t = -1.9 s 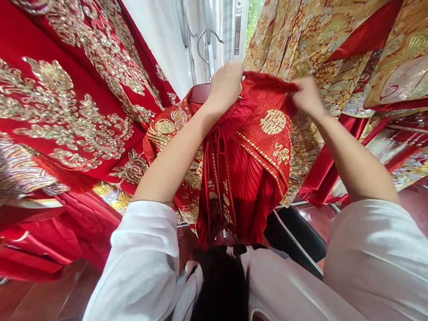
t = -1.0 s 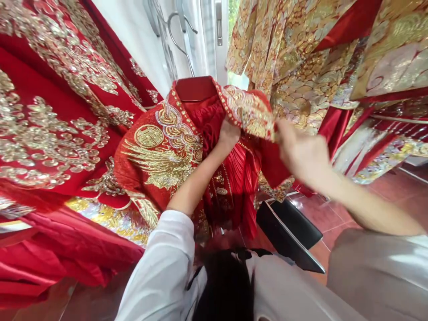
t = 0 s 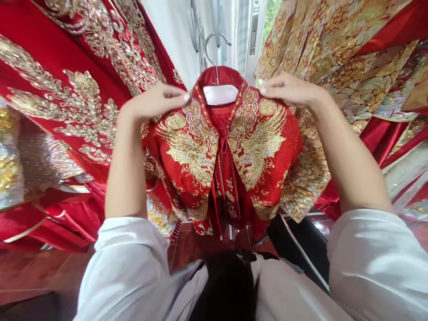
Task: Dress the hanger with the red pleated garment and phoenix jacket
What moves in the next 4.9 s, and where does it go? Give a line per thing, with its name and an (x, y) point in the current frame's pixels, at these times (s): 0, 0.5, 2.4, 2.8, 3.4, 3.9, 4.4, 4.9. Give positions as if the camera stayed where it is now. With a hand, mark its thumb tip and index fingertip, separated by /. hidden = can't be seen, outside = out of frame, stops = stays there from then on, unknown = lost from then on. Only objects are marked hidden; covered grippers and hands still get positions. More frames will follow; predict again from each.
red jacket with gold phoenix embroidery: (221, 156) (228, 153) (229, 148) (228, 151) (231, 153) (230, 148) (228, 148) (226, 146)
left hand: (188, 101)/(178, 110) (188, 129)/(178, 132) (240, 195)/(236, 190) (215, 214)/(215, 216) (224, 218)/(221, 212) (229, 217)/(222, 211) (232, 215)/(224, 208) (235, 212)/(227, 205)
right hand: (257, 99)/(259, 107) (275, 123)/(288, 105) (223, 175)/(225, 171) (229, 210)/(230, 205) (238, 220)/(241, 215) stops

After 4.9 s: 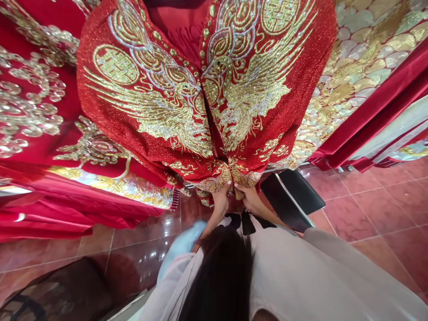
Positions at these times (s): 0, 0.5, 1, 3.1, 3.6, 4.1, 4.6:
red jacket with gold phoenix embroidery: (211, 103) (211, 102) (213, 108) (216, 110) (216, 107) (209, 114) (208, 116)
left hand: (230, 181)/(220, 174) (232, 182)/(222, 175) (229, 183)/(223, 179) (225, 182)/(225, 180) (228, 180)/(226, 181) (231, 179)/(230, 180) (78, 67)/(96, 49)
right hand: (234, 185)/(237, 179) (234, 181)/(236, 181) (232, 193)/(234, 197) (226, 183)/(225, 186) (220, 159)/(218, 163) (203, 79)/(199, 89) (305, 14)/(299, 12)

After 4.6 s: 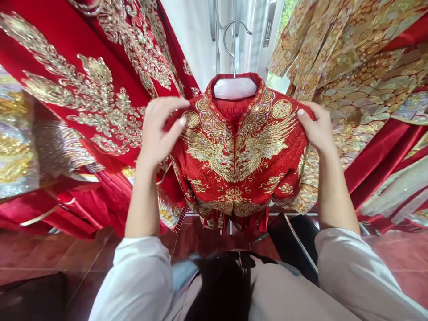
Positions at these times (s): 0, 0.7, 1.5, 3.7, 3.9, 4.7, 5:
red jacket with gold phoenix embroidery: (234, 152) (233, 154) (233, 140) hidden hidden (277, 228) (277, 228)
red pleated garment: (233, 111) (233, 111) (233, 111) (241, 167) (241, 164) (230, 155) (231, 158)
right hand: (298, 108)/(295, 106) (299, 113)/(297, 114) (255, 217)/(259, 220) unknown

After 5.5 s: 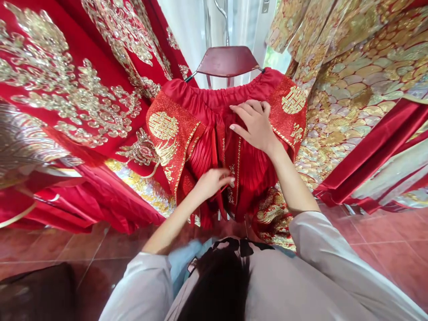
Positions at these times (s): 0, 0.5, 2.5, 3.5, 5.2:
red pleated garment: (227, 152) (232, 150) (221, 156) (228, 198) (222, 161)
left hand: (230, 180)/(224, 179) (226, 155)/(226, 148) (135, 107)/(129, 105) (195, 176)/(192, 178) (211, 121)/(206, 130)
right hand: (228, 126)/(228, 114) (248, 205)/(263, 195) (294, 94)/(297, 93) (276, 148)/(274, 148) (293, 97)/(290, 115)

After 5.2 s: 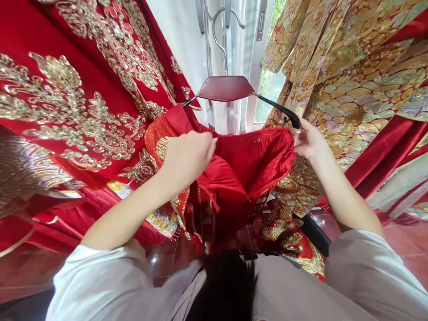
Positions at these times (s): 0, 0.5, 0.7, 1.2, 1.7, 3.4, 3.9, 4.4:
red pleated garment: (224, 178) (236, 174) (240, 170) (229, 167) (230, 170) (232, 165) (232, 165) (229, 167)
left hand: (214, 143)/(209, 150) (271, 103)/(268, 107) (273, 101)/(264, 105) (262, 100)/(267, 92) (186, 112)/(173, 125) (188, 100)/(171, 115) (188, 97)/(176, 114) (178, 105)/(174, 122)
right hand: (291, 115)/(289, 131) (312, 108)/(297, 122) (313, 119)/(307, 106) (267, 146)/(259, 139) (278, 112)/(268, 103) (273, 102)/(268, 106) (275, 104)/(285, 116) (295, 99)/(277, 117)

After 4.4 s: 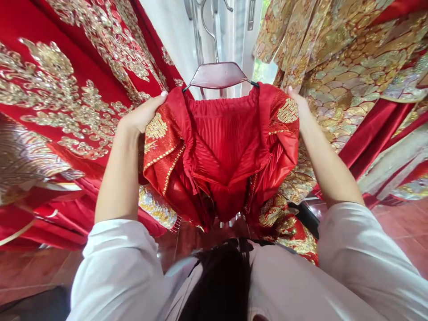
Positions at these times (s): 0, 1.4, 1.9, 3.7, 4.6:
red pleated garment: (224, 156) (227, 147) stops
left hand: (171, 93)/(168, 112) (218, 157)/(217, 158) (234, 183)/(230, 185) (226, 191)/(228, 195) (233, 183)/(231, 181)
right hand: (286, 86)/(269, 106) (233, 157)/(237, 162) (248, 160)/(252, 164) (223, 178)/(224, 189) (225, 164)/(222, 175)

